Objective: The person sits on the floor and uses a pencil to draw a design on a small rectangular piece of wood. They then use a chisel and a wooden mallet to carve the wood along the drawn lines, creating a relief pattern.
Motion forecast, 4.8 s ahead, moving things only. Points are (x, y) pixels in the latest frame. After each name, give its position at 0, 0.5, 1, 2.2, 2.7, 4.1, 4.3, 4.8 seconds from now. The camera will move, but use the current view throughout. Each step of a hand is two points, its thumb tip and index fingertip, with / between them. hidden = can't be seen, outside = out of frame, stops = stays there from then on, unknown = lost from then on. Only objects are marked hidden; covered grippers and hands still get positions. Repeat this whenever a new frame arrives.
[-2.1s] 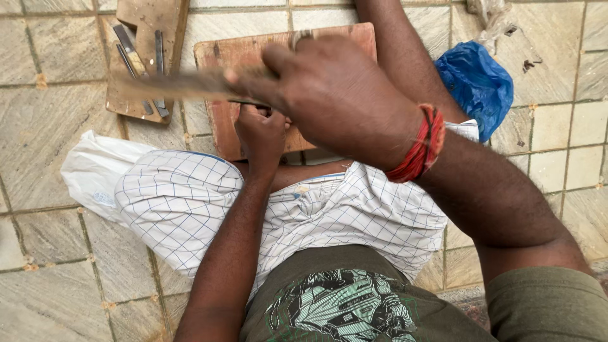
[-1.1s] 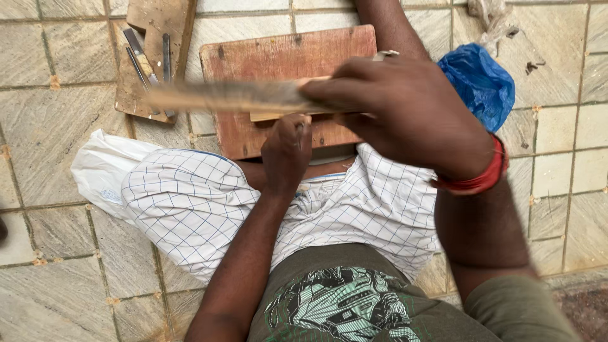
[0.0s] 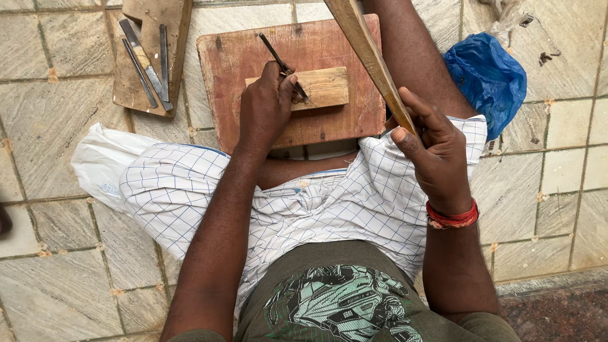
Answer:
flat wooden mallet stick: (371, 59) (384, 45) (336, 42) (385, 54) (367, 63) (397, 60) (386, 59) (261, 78)
thin dark metal chisel: (283, 66) (297, 62) (306, 66) (323, 77) (326, 79) (269, 84) (271, 86) (283, 101)
left hand: (295, 75)/(288, 71) (304, 77)/(295, 73) (310, 78)/(303, 69) (319, 88)/(319, 82) (316, 92)/(320, 87) (283, 84)/(280, 80) (284, 86)/(280, 81) (295, 87)/(280, 85)
right hand: (395, 134)/(404, 93) (383, 101)/(393, 54) (381, 109)/(384, 59) (392, 130)/(411, 83) (383, 144)/(400, 99) (407, 140)/(421, 107) (402, 141)/(412, 106) (336, 116)/(327, 85)

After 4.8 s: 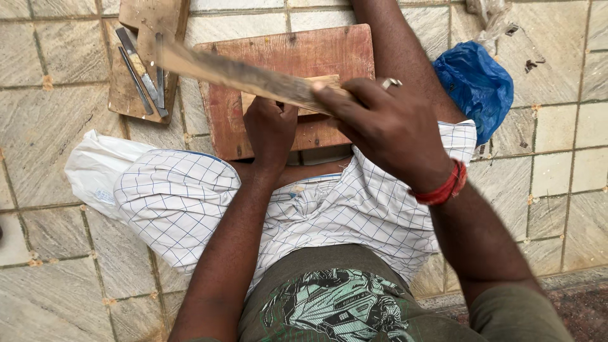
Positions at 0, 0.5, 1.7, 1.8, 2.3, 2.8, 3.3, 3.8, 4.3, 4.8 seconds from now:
flat wooden mallet stick: (261, 82) (257, 53) (315, 32) (372, 21) (334, 33) (344, 46) (396, 63) (359, 69) (255, 88) (248, 104)
thin dark metal chisel: (280, 105) (273, 82) (292, 65) (294, 64) (304, 64) (305, 66) (264, 103) (267, 102) (275, 108) (262, 117)
left hand: (292, 92)/(278, 90) (285, 87)/(276, 86) (299, 79)/(294, 73) (299, 79)/(294, 75) (305, 79)/(298, 72) (307, 82)/(300, 79) (280, 102)/(276, 99) (281, 102)/(278, 99) (290, 104)/(280, 110) (279, 108)/(280, 108)
right hand: (334, 120)/(325, 89) (319, 94)/(303, 56) (354, 58)/(347, 24) (367, 47)/(362, 17) (380, 69)/(377, 32) (395, 90)/(392, 57) (415, 126)/(420, 92) (388, 135)/(388, 93) (318, 123)/(304, 79) (310, 106)/(283, 67)

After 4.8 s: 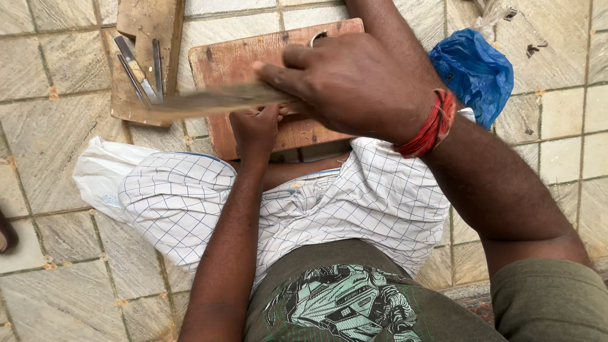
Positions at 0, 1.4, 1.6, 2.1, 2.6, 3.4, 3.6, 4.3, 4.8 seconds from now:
flat wooden mallet stick: (233, 98) (220, 131) (246, 125) (256, 121) (403, 49) (378, 52) (377, 50) (352, 42) (352, 58)
thin dark metal chisel: (258, 111) hidden hidden hidden (264, 70) (287, 53) (287, 53) (303, 53) (309, 58)
left hand: (275, 101)/(276, 101) (277, 109)/(266, 103) (274, 108)/(270, 104) (276, 110)/(282, 110) (275, 74)/(268, 55) (294, 68)/(288, 50) (294, 67)/(289, 51) (301, 67)/(302, 58) (304, 73)/(308, 64)
right hand: (296, 96)/(266, 58) (287, 119)/(262, 104) (294, 112)/(269, 99) (314, 102)/(289, 75) (407, 112)/(408, 86) (394, 107)/(397, 78) (395, 103)/(397, 70) (386, 85)/(387, 54) (385, 105)/(389, 74)

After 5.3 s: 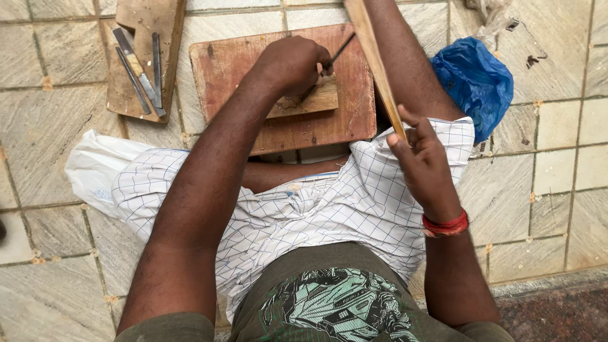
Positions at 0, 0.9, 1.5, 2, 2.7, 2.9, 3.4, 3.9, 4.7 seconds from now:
flat wooden mallet stick: (375, 66) (419, 75) (388, 63) (362, 62) (259, 72) (244, 61) (222, 26) (274, 28) (315, 6)
thin dark metal chisel: (329, 65) (259, 91) (267, 99) (269, 98) (272, 87) (277, 78) (267, 66) (275, 61) (288, 50)
left hand: (312, 73)/(327, 68) (270, 83)/(266, 78) (276, 90)/(276, 76) (279, 88)/(284, 76) (283, 83)/(284, 94) (282, 74)/(282, 84) (280, 67)/(274, 62) (284, 66)/(277, 57) (298, 61)/(295, 52)
right hand: (402, 132)/(406, 107) (424, 132)/(411, 121) (399, 136)/(399, 106) (384, 143)/(387, 100) (302, 75)/(284, 49) (293, 57)/(276, 44) (285, 46)/(268, 19) (314, 44)/(309, 21) (338, 41)/(337, 7)

